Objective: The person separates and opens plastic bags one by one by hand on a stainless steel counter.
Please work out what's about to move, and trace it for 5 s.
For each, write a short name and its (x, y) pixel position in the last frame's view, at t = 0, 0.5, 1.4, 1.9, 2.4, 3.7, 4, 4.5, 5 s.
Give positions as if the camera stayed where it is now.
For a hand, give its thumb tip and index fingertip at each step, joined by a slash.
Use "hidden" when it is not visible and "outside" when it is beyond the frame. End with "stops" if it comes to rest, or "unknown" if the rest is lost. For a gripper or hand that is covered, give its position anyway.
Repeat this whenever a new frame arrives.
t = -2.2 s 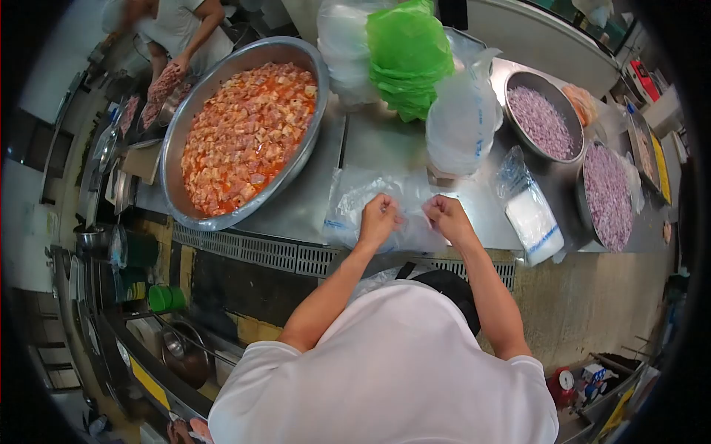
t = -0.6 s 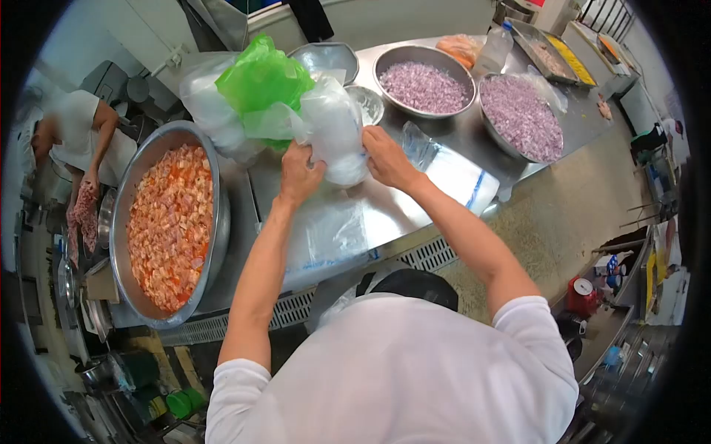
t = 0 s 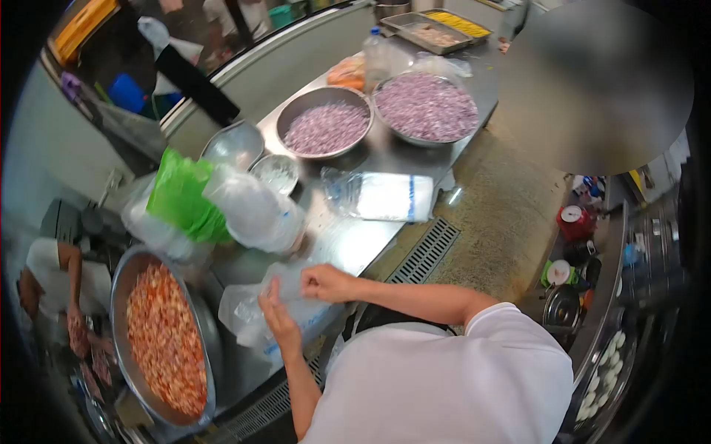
clear plastic bag: (272, 297) (287, 287) (218, 180) (236, 194) (236, 194) hidden hidden hidden hidden
clear plastic bag: hidden hidden hidden hidden (297, 296) (243, 198) (238, 190) stops
left hand: (275, 298)/(277, 280) (274, 293)/(277, 284) (222, 221)/(218, 222) (268, 259)/(264, 259) (292, 294)/(293, 296) (249, 238)/(243, 240) (304, 284)/(298, 288) (321, 259)/(319, 259) (392, 205)/(388, 204)
right hand: (300, 294)/(304, 286) (312, 284)/(322, 281) (270, 195)/(261, 192) (303, 213)/(288, 207) (310, 291)/(309, 285) (297, 215)/(284, 207) (378, 197)/(382, 180) (417, 196)/(424, 200) (403, 211)/(403, 207)

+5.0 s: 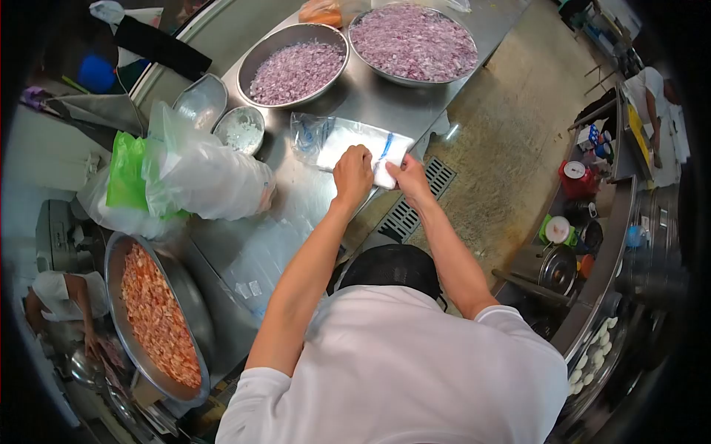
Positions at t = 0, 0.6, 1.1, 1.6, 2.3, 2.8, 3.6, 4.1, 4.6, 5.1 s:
pack of bags with blue stripe: (358, 150) (346, 132) (335, 149) stops
clear plastic bag: hidden hidden (275, 257) (269, 286) (130, 241) (207, 170) hidden hidden hidden hidden
clear plastic bag: hidden hidden hidden hidden hidden hidden (273, 267) (263, 237) (150, 166) (201, 171)
left hand: (371, 157)/(367, 156) (323, 209)/(319, 214) (263, 267)/(264, 271) (249, 290)/(249, 293) (150, 258)/(152, 258) (212, 208)/(205, 207) (264, 271)/(264, 271) (253, 275)/(263, 284) (157, 192)/(153, 194) (206, 203)/(196, 200)
right hand: (385, 163)/(386, 158) (392, 140)/(391, 136) (289, 246)/(287, 232) (277, 272)/(283, 269) (162, 248)/(163, 231) (247, 167)/(228, 166) (284, 269)/(284, 261) (285, 196)/(290, 191) (182, 168)/(174, 156) (243, 171)/(231, 168)

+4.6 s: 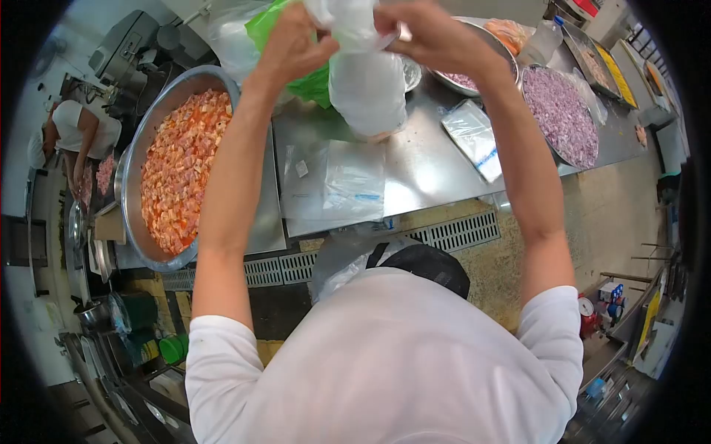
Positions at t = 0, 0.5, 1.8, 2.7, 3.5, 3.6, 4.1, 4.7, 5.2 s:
tall stack of opened clear bags: (368, 91) (368, 91) (368, 91) (369, 88) (427, 108) stops
clear plastic bag: (353, 24) (366, 70) hidden hidden hidden hidden hidden hidden hidden
clear plastic bag: (354, 180) (354, 180) (364, 148) (362, 66) hidden hidden hidden hidden hidden
left hand: (330, 50)/(320, 49) (342, 98)/(337, 89) (332, 168)/(335, 179) (338, 98)/(332, 92) (389, 132)/(372, 118) (398, 129)/(390, 122) unknown
right hand: (394, 52)/(394, 38) (403, 99)/(397, 90) (408, 125)/(433, 130) (407, 101)/(396, 91) (475, 138)/(477, 116) (479, 139)/(484, 118) (446, 216)/(448, 200) (464, 256)/(466, 242) (498, 147)/(492, 140)

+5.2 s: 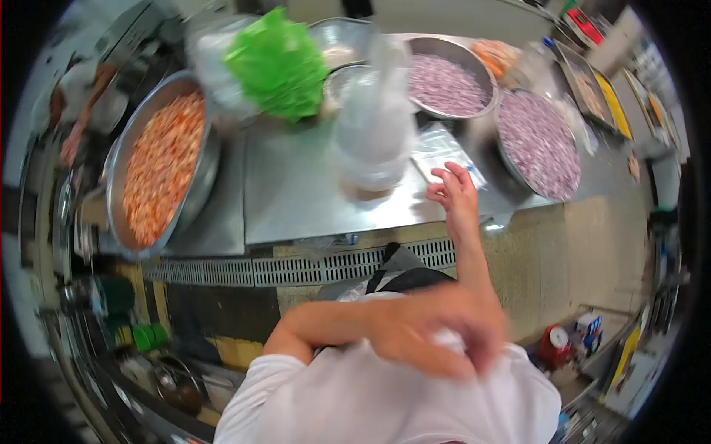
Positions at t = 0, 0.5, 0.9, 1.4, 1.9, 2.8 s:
steel bowl partly filled with chopped onion: (447, 79) (446, 79) (447, 75) (461, 66) (453, 58) (453, 58)
left hand: (470, 373)/(472, 360) (436, 103)/(413, 109) (438, 97)/(420, 84) (451, 94)/(423, 88) (339, 179)/(345, 170) (305, 165)/(307, 164)
right hand: (449, 174)/(447, 166) (524, 165)/(518, 162) (518, 175)/(508, 175) (480, 166)/(469, 162) (424, 133)/(415, 127) (448, 194)/(443, 195)

